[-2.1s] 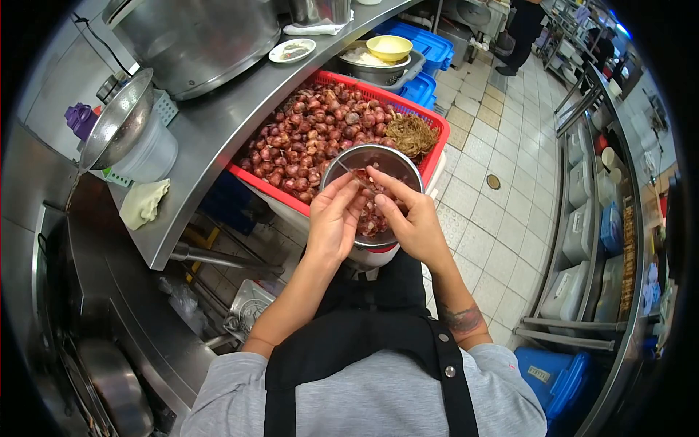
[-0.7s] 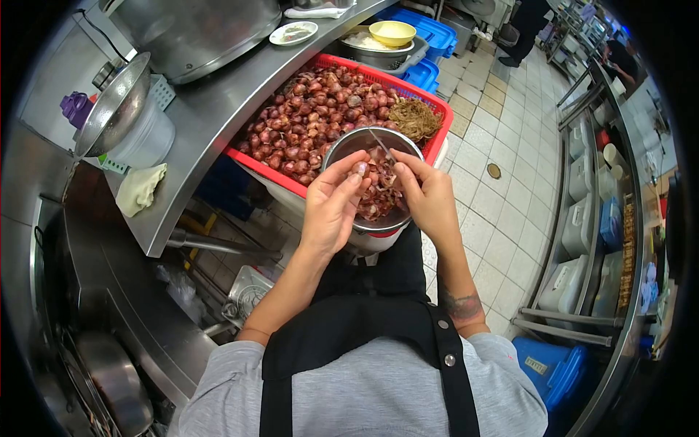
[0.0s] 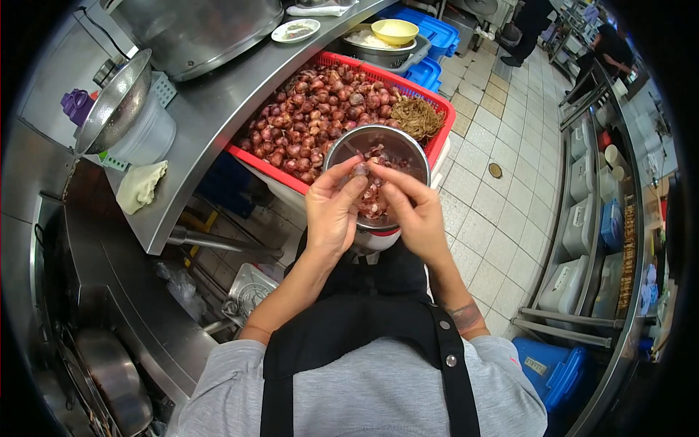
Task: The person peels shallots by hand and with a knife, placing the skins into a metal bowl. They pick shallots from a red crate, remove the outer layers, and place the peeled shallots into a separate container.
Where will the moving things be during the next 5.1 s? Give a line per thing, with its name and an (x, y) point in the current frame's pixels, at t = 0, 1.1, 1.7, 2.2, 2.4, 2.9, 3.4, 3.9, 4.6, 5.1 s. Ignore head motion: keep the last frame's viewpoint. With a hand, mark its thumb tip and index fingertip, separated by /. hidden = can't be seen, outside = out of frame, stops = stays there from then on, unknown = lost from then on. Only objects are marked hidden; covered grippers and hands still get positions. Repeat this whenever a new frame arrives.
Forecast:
green-handled paring knife: (368, 166) (385, 151) (363, 171) (377, 155) (365, 176) (389, 156) (364, 172) (364, 172) (393, 150) (365, 171)
right hand: (389, 188)/(377, 164) (400, 172)/(395, 154) (383, 190)/(374, 164) (392, 183)/(387, 155) (381, 193)/(374, 164) (399, 170)/(392, 153) (382, 191)/(374, 165) (383, 187)/(374, 167) (400, 170)/(398, 153) (381, 186)/(373, 167)

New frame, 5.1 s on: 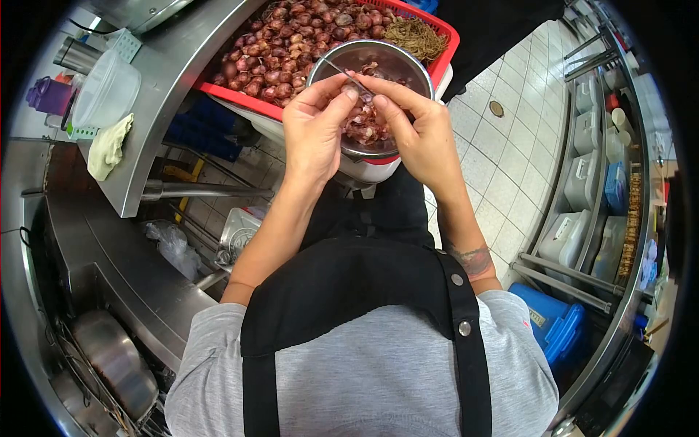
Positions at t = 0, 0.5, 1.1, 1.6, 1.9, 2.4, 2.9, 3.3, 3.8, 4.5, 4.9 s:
green-handled paring knife: (356, 83) (360, 87) (360, 81) (359, 80) (356, 88) (371, 76) (353, 90) (370, 68) (357, 94) (353, 91) (384, 68)
right hand: (377, 101)/(366, 79) (381, 108)/(374, 80) (381, 106)/(368, 82) (380, 108)/(368, 79) (380, 112)/(367, 84) (390, 91)/(370, 75) (375, 111)/(363, 78) (392, 96)/(377, 76) (379, 111)/(365, 80) (376, 114)/(363, 83) (402, 90)/(390, 65)

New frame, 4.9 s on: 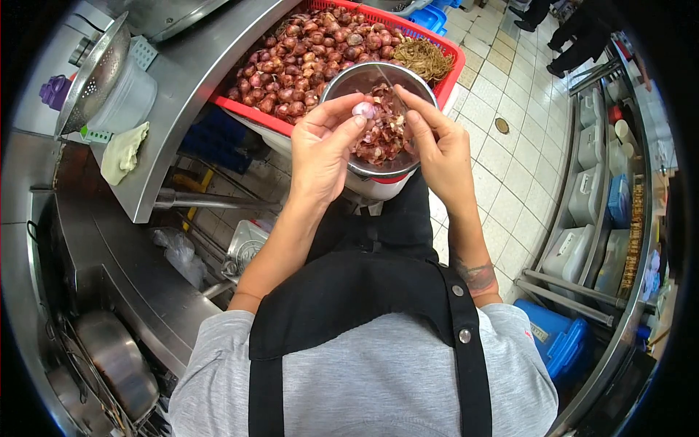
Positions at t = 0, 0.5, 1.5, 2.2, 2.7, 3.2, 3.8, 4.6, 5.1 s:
green-handled paring knife: (393, 92) (367, 115) (395, 88) (401, 90) (409, 97) (414, 96) (381, 102) (381, 106) (398, 99)
small red shallot: (364, 110) (363, 113) (348, 103) hidden hidden hidden hidden hidden hidden
small red shallot: hidden hidden hidden hidden hidden hidden (369, 100) (381, 112) (381, 112)
left hand: (361, 114)/(361, 95) (365, 122)/(362, 102) (340, 108)/(345, 89) (64, 74)/(58, 71) (297, 71)/(296, 61) (315, 84)/(315, 67) (372, 106)/(373, 87) (386, 120)/(382, 112) (376, 119)/(379, 96)
right hand: (410, 114)/(399, 89) (392, 139)/(378, 112) (412, 120)/(403, 94) (416, 115)/(407, 86) (407, 124)/(406, 96) (414, 116)/(407, 89) (397, 119)/(391, 91) (398, 121)/(397, 106) (414, 109)/(400, 107)

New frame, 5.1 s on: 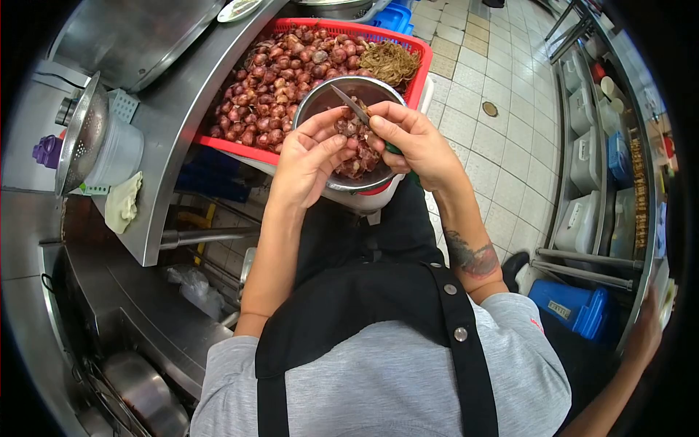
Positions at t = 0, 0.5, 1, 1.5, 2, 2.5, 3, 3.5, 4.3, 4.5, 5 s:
green-handled paring knife: (359, 113) (356, 106) (346, 130) (339, 122) (351, 116) (343, 136) (341, 140) (331, 126) (353, 112) (344, 121) (334, 117)
small red shallot: (347, 128) (347, 131) (344, 129) (340, 126) (345, 128) (333, 135) (332, 137) (345, 134) (340, 126) (330, 123) (337, 126)
left hand: (342, 137)/(343, 112) (343, 139)/(347, 121) (340, 134)/(338, 119) (343, 131)/(339, 116) (342, 134)/(344, 116) (328, 138)/(335, 126) (331, 140)/(336, 128) (347, 140)/(344, 124) (337, 135)/(330, 114) (332, 134)/(320, 115) (343, 137)/(327, 118)
right hand: (376, 119)/(363, 119) (371, 116)/(366, 112) (368, 143)/(357, 115) (360, 136)/(352, 120) (370, 128)/(355, 119) (360, 151)/(347, 122) (359, 153)/(346, 126) (360, 145)/(350, 128) (372, 128)/(364, 107) (362, 145)/(352, 117) (356, 140)/(350, 124)

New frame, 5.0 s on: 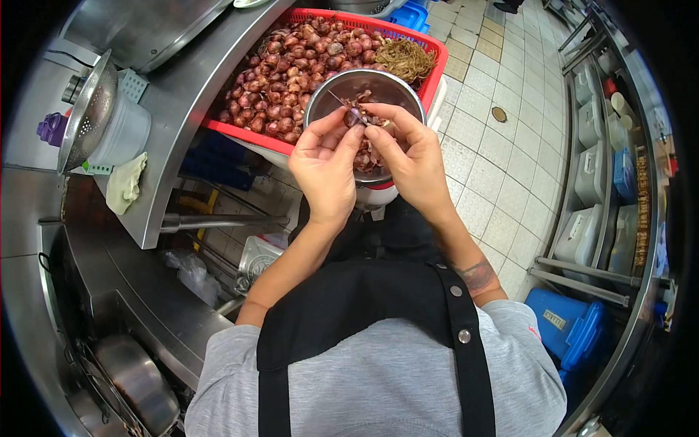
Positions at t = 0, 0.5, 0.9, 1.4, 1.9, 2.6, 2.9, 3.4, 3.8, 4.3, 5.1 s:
green-handled paring knife: (349, 108) (348, 103) (351, 107) (350, 112) (374, 112) (376, 95) (373, 113) (349, 119) (364, 117) (372, 95) (392, 104)
small red shallot: (353, 117) (356, 115) (349, 116) (353, 123) (362, 125) (363, 120) (352, 116) (351, 120) (351, 126) (338, 113) (316, 104)
left hand: (358, 129)/(343, 109) (356, 126)/(346, 107) (350, 125)/(337, 107) (353, 132)/(341, 115) (355, 129)/(359, 108) (356, 127)/(358, 107) (346, 122)/(348, 106) (346, 125)/(345, 114) (345, 131)/(349, 114) (325, 115)/(334, 100) (304, 112)/(306, 97)
right hand: (371, 132)/(365, 116) (371, 124)/(367, 115) (369, 134)/(362, 111) (367, 132)/(363, 118) (387, 123)/(379, 124) (391, 112)/(390, 102) (381, 136)/(372, 106) (373, 135)/(361, 115) (381, 127)/(362, 115) (391, 117)/(384, 99) (403, 110)/(388, 97)

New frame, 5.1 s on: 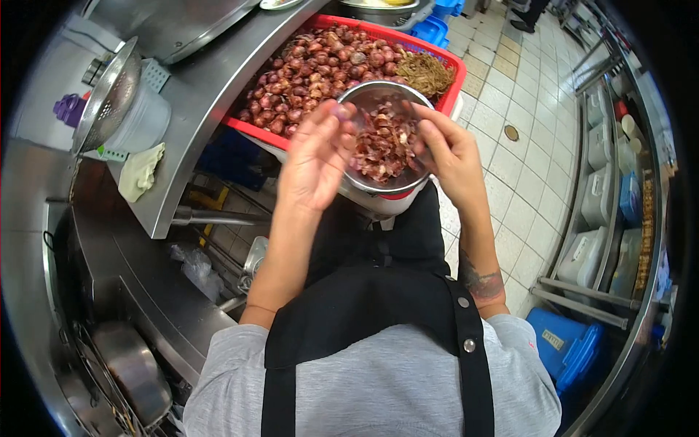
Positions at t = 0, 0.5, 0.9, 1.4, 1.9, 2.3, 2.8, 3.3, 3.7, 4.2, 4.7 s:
green-handled paring knife: (413, 118) (401, 115) (407, 113) (397, 127) (376, 125) (378, 129) (377, 124) (405, 124) (401, 110) (390, 126) (384, 135)
small red shallot: hidden hidden hidden hidden (321, 104) (372, 125) (378, 129) (390, 134) (386, 136) (370, 124) (369, 133)
left hand: (329, 118)/(331, 103) (107, 71)/(99, 67) (305, 119)/(297, 110) (296, 123)/(295, 114) (313, 109)/(313, 97) (373, 133)/(370, 114) (383, 139)/(380, 130) (389, 141)/(394, 120) (390, 142)/(391, 120) (369, 131)/(363, 110) (374, 142)/(360, 118)
right hand: (423, 124)/(409, 110) (414, 132)/(405, 119) (419, 132)/(410, 119) (405, 138)/(397, 123) (384, 143)/(379, 115) (391, 147)/(385, 119) (392, 140)/(392, 133) (418, 133)/(413, 140) (411, 123)/(406, 120) (401, 150)/(397, 118) (395, 154)/(385, 130)

